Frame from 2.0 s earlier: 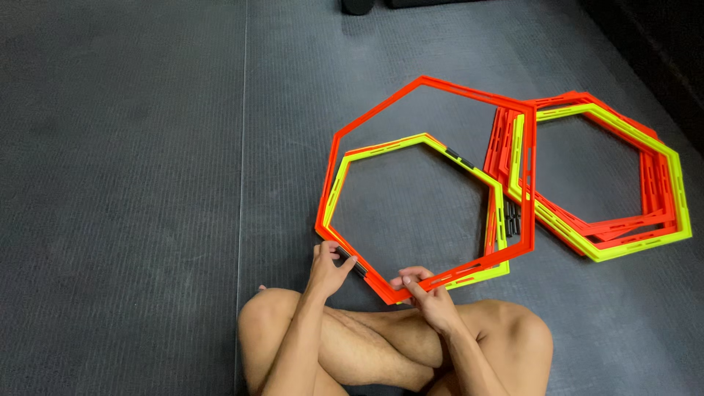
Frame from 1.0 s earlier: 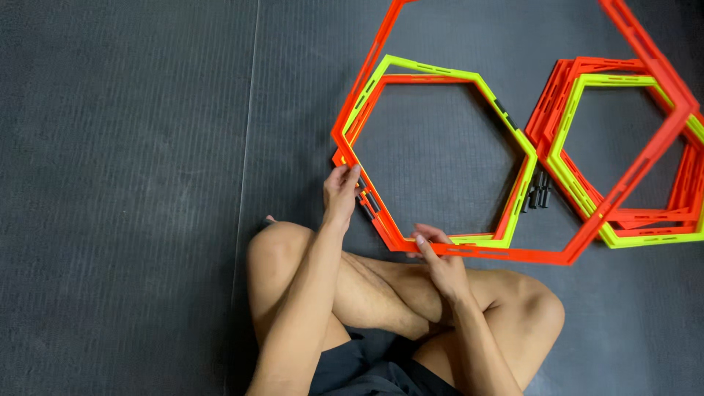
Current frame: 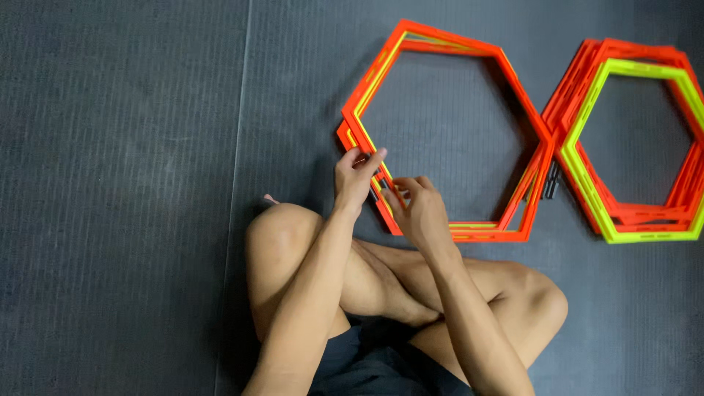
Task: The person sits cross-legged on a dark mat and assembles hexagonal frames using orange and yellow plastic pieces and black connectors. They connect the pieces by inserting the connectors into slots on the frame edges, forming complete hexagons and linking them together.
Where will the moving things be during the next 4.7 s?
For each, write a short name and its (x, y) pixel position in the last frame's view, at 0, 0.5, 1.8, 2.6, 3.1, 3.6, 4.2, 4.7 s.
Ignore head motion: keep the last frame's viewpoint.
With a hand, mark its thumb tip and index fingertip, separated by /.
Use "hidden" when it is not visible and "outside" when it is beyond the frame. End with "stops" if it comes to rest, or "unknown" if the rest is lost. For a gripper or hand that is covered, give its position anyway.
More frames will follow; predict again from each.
orange hexagon ring: (445, 132) (453, 129) (533, 114) (533, 163) (537, 179) (522, 209) (612, 253) outside
yellow hexagon ring: (448, 134) (449, 133) (450, 145) (464, 139) (462, 144) (458, 140) (439, 154) (437, 151)
black connector clip: (374, 176) (369, 178) (367, 168) (371, 163) (376, 161) (370, 152) (353, 162) (350, 160)
left hand: (387, 152)/(372, 147) (378, 156)/(364, 154) (350, 137)/(360, 161) (374, 146)/(382, 159) (367, 143)/(383, 160) (375, 143)/(383, 154) (375, 171)/(347, 163) (354, 163)/(347, 159)
right hand: (384, 192)/(393, 186) (380, 187)/(387, 187) (393, 157)/(396, 154) (381, 160)/(384, 107) (391, 143)/(396, 107) (417, 136)/(413, 112) outside outside

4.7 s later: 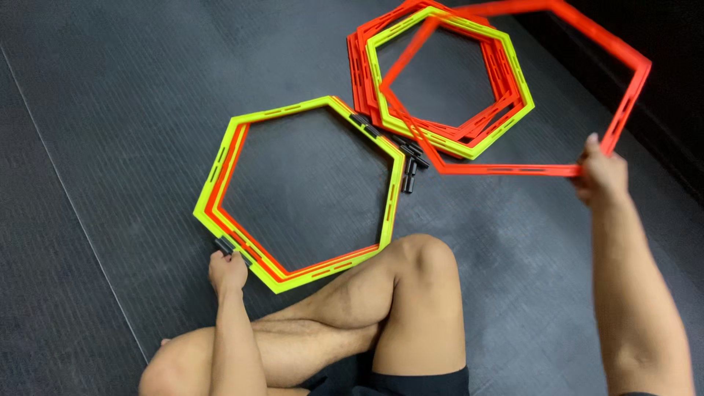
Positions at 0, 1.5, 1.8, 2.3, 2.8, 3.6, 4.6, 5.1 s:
orange hexagon ring: (515, 88) (432, 63) stops
yellow hexagon ring: (299, 191) (292, 181) (289, 171) (253, 181) (251, 191) (279, 166) (299, 168) (312, 172)
black connector clip: (231, 252) (215, 243) (192, 223) (158, 238) (168, 245) (263, 239) (317, 256) (319, 255)
left hand: (234, 252)/(229, 252) (232, 240)/(213, 245) (205, 228)/(194, 229) (167, 243)/(164, 238) (179, 251)/(185, 237) (256, 231)/(255, 226) (300, 245)/(298, 238) (297, 239)/(302, 242)
right hand: (590, 133)/(586, 154) (433, 137)/(447, 137) (367, 157)/(377, 151) (344, 215)/(357, 193) (306, 286)/(310, 267) (345, 182)/(357, 183) (325, 261)/(322, 247) (343, 257)/(341, 249)

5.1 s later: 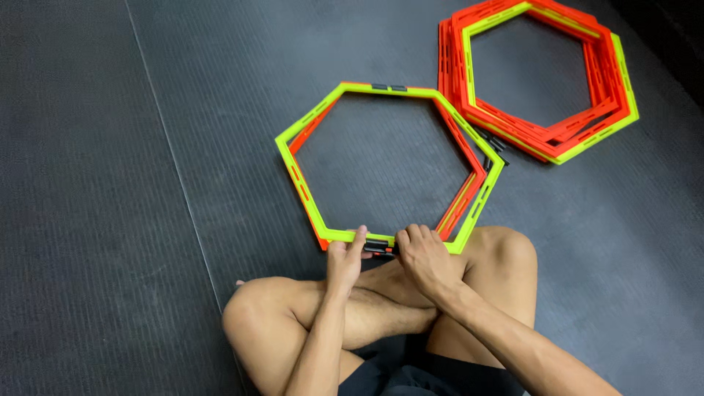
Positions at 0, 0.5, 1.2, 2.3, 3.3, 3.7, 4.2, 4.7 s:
yellow hexagon ring: (389, 167) (392, 170) (386, 161) (387, 162) (385, 162) (389, 163) (399, 170) (402, 175)
black connector clip: (383, 246) (383, 244) (383, 239) (376, 242) (374, 243) (368, 240) (361, 240) hidden
left hand: (365, 227)/(367, 231) (360, 222)/(363, 246) (358, 219)/(363, 227) (355, 220)/(362, 227) (355, 219)/(363, 225) (358, 217)/(366, 224) (351, 219)/(362, 232) (353, 221)/(360, 240)
right hand: (405, 252)/(405, 244) (405, 251)/(403, 237) (398, 252)/(402, 235) (392, 245)/(396, 241) (393, 255)/(398, 242) (375, 254)/(379, 232) (372, 239)/(370, 234) (373, 236)/(369, 227)

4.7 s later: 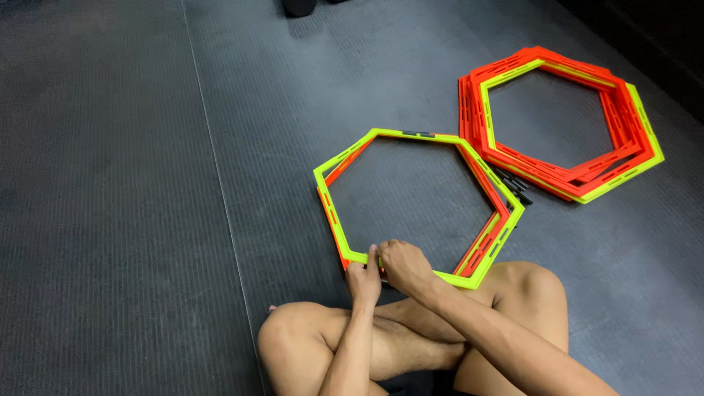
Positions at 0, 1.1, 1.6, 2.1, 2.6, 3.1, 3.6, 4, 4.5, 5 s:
yellow hexagon ring: (419, 207) (412, 202) (390, 203) (381, 202) (388, 202) (368, 177) (425, 59) (527, 40) (548, 155) (517, 157)
linked stack of orange and yellow hexagons: (412, 209) (412, 209) (412, 209) (412, 209) (412, 209) (412, 209) (376, 211) (347, 185) (335, 210) (347, 214)
black connector clip: hidden hidden (434, 288) (540, 194) (507, 197) stops
left hand: (374, 249)/(380, 268) (363, 242)/(377, 253) (317, 238)/(324, 243) (336, 246)/(303, 241) (352, 248)/(339, 239) (330, 227)/(335, 208) (416, 288)/(405, 266) (324, 256)/(327, 254) (310, 255)/(301, 245) (381, 244)/(375, 230)
right hand: (392, 264)/(388, 255) (381, 304)/(369, 288) (432, 278)/(435, 269) (546, 197)/(554, 200) (475, 211)/(477, 202) (448, 215)/(450, 212) (507, 131)/(504, 145) (581, 96)/(565, 120) (568, 233)/(557, 243) (488, 276)/(484, 276)

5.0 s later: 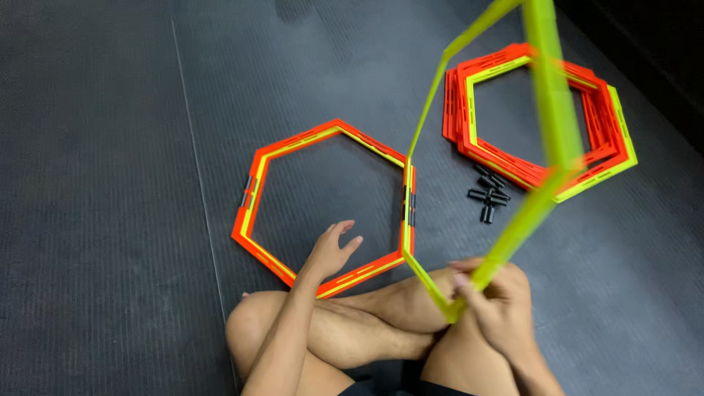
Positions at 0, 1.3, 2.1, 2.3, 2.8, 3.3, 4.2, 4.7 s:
yellow hexagon ring: (489, 160) (208, 189) (246, 192) (470, 226) (561, 242) (512, 270) (499, 244) (500, 248)
linked stack of orange and yellow hexagons: (326, 207) (329, 196) (338, 196) (338, 196) (336, 198) (320, 198) (312, 191) (311, 194)
left hand: (359, 238)/(354, 223) outside/(105, 384) outside unknown
right hand: (455, 275)/(451, 275) (391, 222)/(392, 214) (410, 209)/(389, 223) (415, 211)/(396, 219) (413, 209)/(413, 214) (395, 214)/(399, 216) (396, 208)/(389, 211) (391, 203)/(393, 205)

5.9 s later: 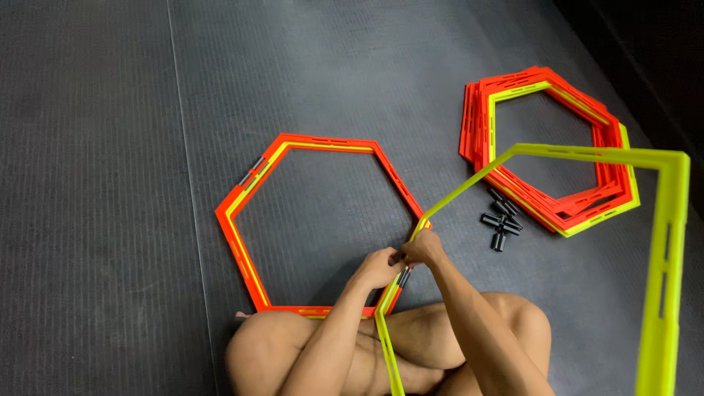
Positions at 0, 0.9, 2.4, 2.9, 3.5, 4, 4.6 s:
yellow hexagon ring: (528, 297) (406, 214) (289, 173) (290, 182) (290, 183) (299, 185) (363, 194)
linked stack of orange and yellow hexagons: (323, 227) (324, 220) (340, 206) (338, 205) (338, 203) (352, 199) (424, 218)
left hand: (405, 264)/(400, 258) (402, 281)/(400, 262) (413, 263)/(404, 249) (411, 262)/(405, 248) (421, 263)/(408, 239) (202, 220)/(223, 199) (237, 222)/(206, 220)
right hand: (397, 258)/(414, 250) (424, 248)/(421, 241) (413, 228)/(423, 214) (407, 247)/(425, 224) (409, 240)/(409, 243) (424, 239)/(427, 241) (462, 223)/(456, 227)

